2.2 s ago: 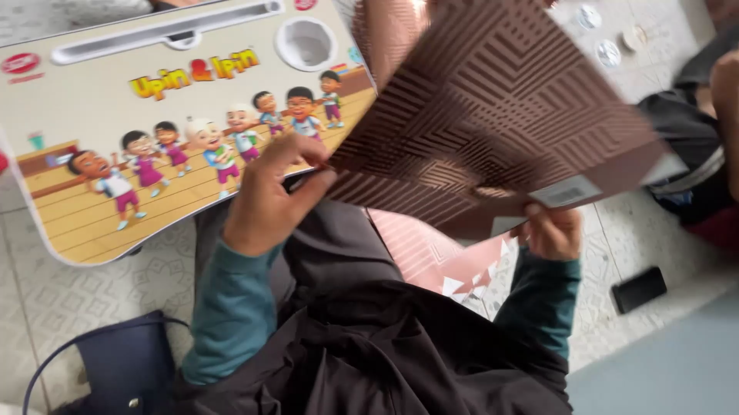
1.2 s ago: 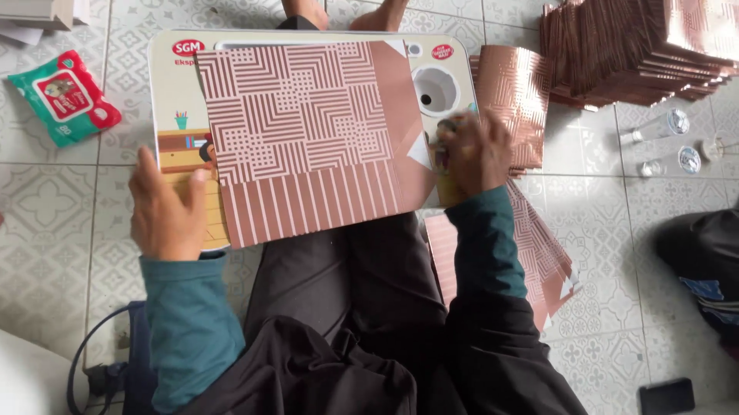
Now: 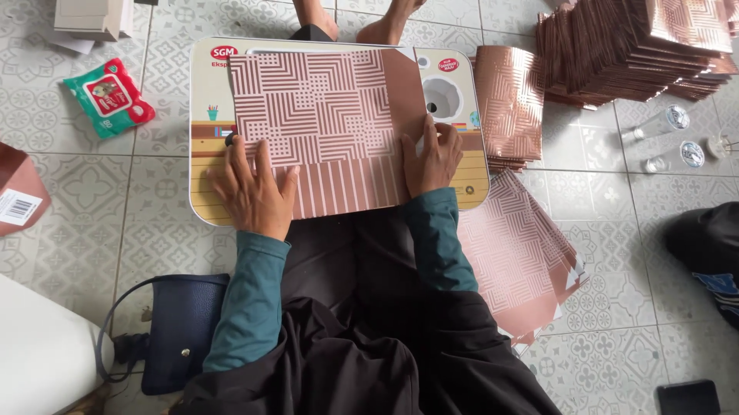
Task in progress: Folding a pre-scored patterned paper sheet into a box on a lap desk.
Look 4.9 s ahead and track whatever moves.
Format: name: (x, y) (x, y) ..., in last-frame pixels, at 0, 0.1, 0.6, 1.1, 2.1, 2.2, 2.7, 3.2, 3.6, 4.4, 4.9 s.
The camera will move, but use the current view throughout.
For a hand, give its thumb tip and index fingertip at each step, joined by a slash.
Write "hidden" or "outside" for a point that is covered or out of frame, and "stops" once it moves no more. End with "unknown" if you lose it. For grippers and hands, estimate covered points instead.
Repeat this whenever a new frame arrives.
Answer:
rose-gold patterned paper sheet: (328, 133) (327, 132) (330, 120) (331, 121) (326, 99) (322, 102) (319, 108) (318, 107) (321, 110) (321, 101) (321, 149)
left hand: (292, 169)/(262, 143) (293, 169)/(263, 142) (286, 166)/(245, 135) (267, 151)/(243, 138) (315, 157)/(305, 126) (315, 164)/(306, 133) (315, 172)/(304, 140) (312, 173)/(308, 140) (259, 182)/(258, 149) (275, 154)/(281, 119) (351, 181)/(333, 144)
right hand: (405, 137)/(428, 117) (407, 138)/(429, 114) (433, 118)/(430, 117) (448, 109)/(440, 119) (412, 121)/(436, 96) (412, 122)/(433, 93) (350, 183)/(342, 170) (321, 191)/(319, 175) (426, 174)/(425, 160) (348, 177)/(349, 166) (337, 212)/(336, 197)

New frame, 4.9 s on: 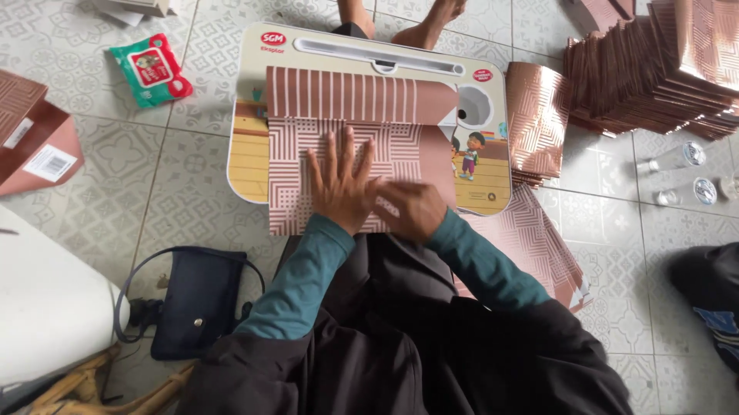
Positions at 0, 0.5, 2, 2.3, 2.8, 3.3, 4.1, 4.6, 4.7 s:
rose-gold patterned paper sheet: (360, 144) (346, 149) (353, 153) (355, 141) (374, 99) (382, 104) (384, 116) (386, 117) (378, 127)
left hand: (384, 178)/(372, 141) (379, 181)/(367, 144) (379, 184)/(366, 152) (372, 174)/(371, 149) (339, 129)/(330, 107) (350, 127)/(327, 115) (341, 130)/(316, 91) (342, 138)/(328, 103) (341, 137)/(327, 103)
right hand: (369, 206)/(369, 191) (334, 88)/(333, 67) (282, 91)/(274, 67) (375, 72)/(377, 74) (463, 73)/(470, 68) (434, 102)/(436, 104) (434, 104)/(435, 87) (412, 68)/(397, 17) (356, 73)/(336, 38)

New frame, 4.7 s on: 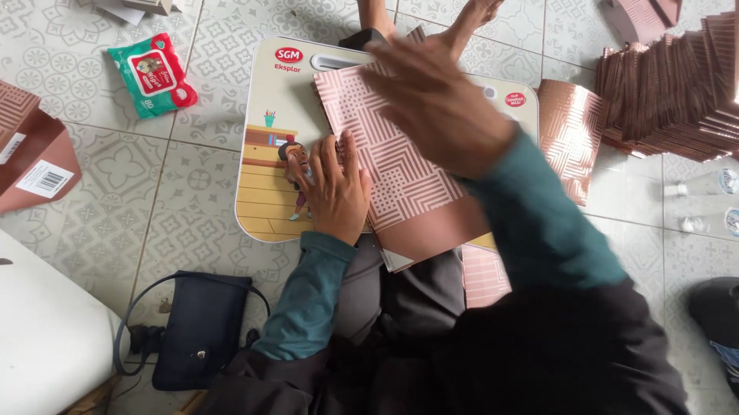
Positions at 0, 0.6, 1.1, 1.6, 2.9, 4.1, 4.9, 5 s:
rose-gold patterned paper sheet: (402, 161) (395, 150) (397, 153) (398, 156) (402, 158) (417, 159) (401, 156) (400, 154)
left hand: (359, 169)/(347, 134) (355, 176)/(345, 142) (361, 179)/(345, 143) (358, 185)/(345, 150) (374, 178)/(363, 133) (420, 150)/(416, 106) (427, 145)/(424, 109) (416, 140)/(414, 105)
right hand: (384, 111)/(364, 73) (350, 114)/(332, 86) (347, 116)/(338, 81) (348, 118)/(340, 84) (386, 216)/(386, 189) (416, 264)/(418, 260) (428, 146)/(425, 134) (425, 147)/(419, 131)

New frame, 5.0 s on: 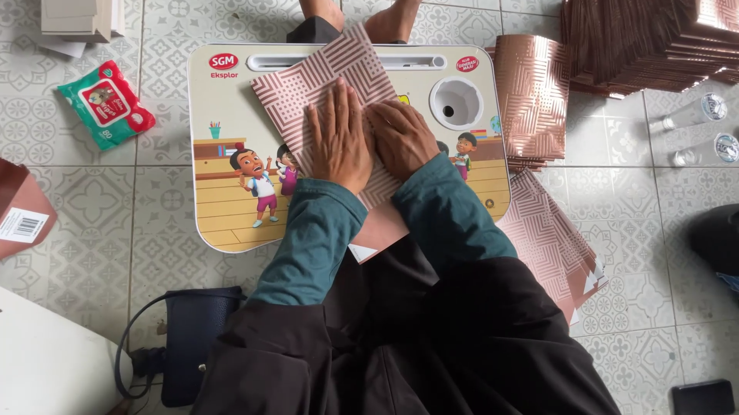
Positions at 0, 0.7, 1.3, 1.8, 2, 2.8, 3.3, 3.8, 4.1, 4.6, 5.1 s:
rose-gold patterned paper sheet: (351, 141) (350, 149) (348, 145) (353, 148) (354, 148) (456, 383) (368, 382) (393, 383) (396, 356) (403, 349) (377, 319)
left hand: (364, 124)/(355, 89) (365, 124)/(346, 88) (370, 128)/(365, 91) (370, 128)/(363, 89) (370, 129)/(364, 90) (408, 383)/(433, 326) outside outside/(389, 390) outside (375, 402)/outside outside/(359, 369)
right hand: (375, 129)/(366, 113) (342, 64)/(335, 39) (384, 136)/(378, 121) (427, 210)/(420, 192) (427, 225)/(428, 206) (563, 329)/(553, 317) (412, 286)/(406, 274) outside/(392, 327) outside/(410, 392) outside/(405, 395) (398, 390)/(409, 367)

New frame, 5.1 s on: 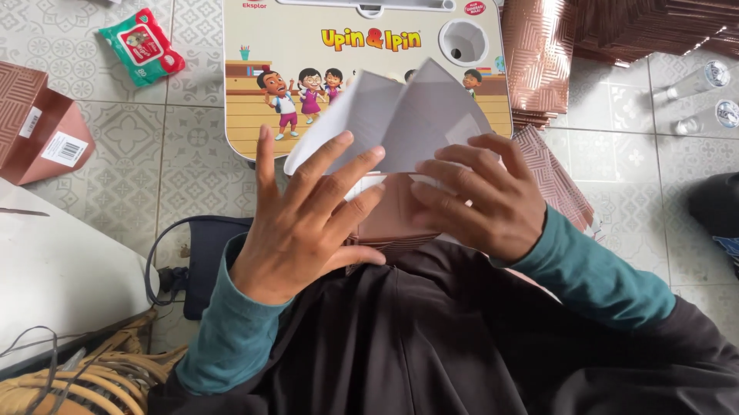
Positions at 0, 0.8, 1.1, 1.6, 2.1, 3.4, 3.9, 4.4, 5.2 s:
rose-gold patterned paper sheet: (390, 156) (395, 149) (393, 140) (399, 141) (426, 168) (415, 172) (435, 208) (427, 233) (428, 244)
left hand: (386, 260)/(375, 192) (394, 231)/(381, 226) (395, 223)/(372, 234) (402, 221)/(392, 217) (396, 215)/(398, 224) (412, 236)/(402, 242) (389, 211)/(394, 163) (399, 207)/(405, 195) (403, 206)/(414, 202)
right hand: (405, 219)/(416, 185) (407, 231)/(397, 218) (402, 223)/(400, 229) (444, 213)/(438, 214) (444, 221)/(440, 196) (462, 246)/(446, 229) (442, 273)/(438, 262) (437, 203)/(443, 169) (418, 201)/(417, 194)

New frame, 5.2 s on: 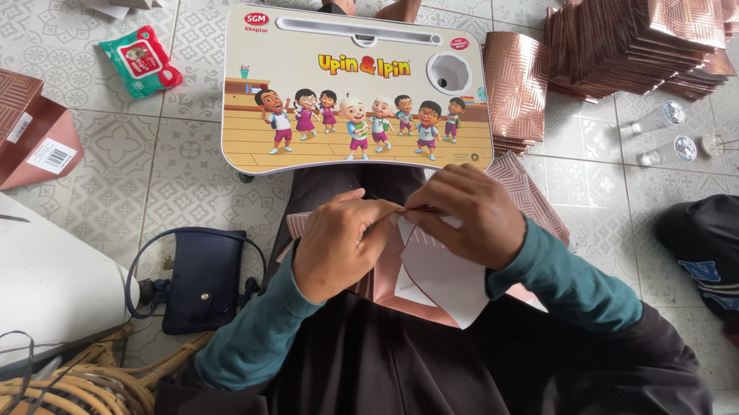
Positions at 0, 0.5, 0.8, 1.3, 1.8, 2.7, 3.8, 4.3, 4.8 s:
rose-gold patterned paper sheet: (416, 254) (431, 243) (417, 199) (419, 194) (399, 189) (395, 180) (420, 183) (399, 171) (397, 168)
left hand: (392, 218)/(403, 214) (372, 164)/(389, 149) (466, 343)/(430, 240) (389, 238)/(373, 268) (362, 202)/(396, 222) (393, 250)/(382, 242) (403, 216)/(394, 240) (432, 267)/(408, 217) (415, 219)/(410, 224)
right hand: (406, 213)/(406, 206) (466, 181)/(464, 186) (452, 149)/(462, 150) (421, 274)/(402, 249) (442, 229)/(407, 197) (411, 249)/(412, 238) (413, 244)/(423, 236) (433, 225)/(437, 210) (437, 227)/(432, 226)

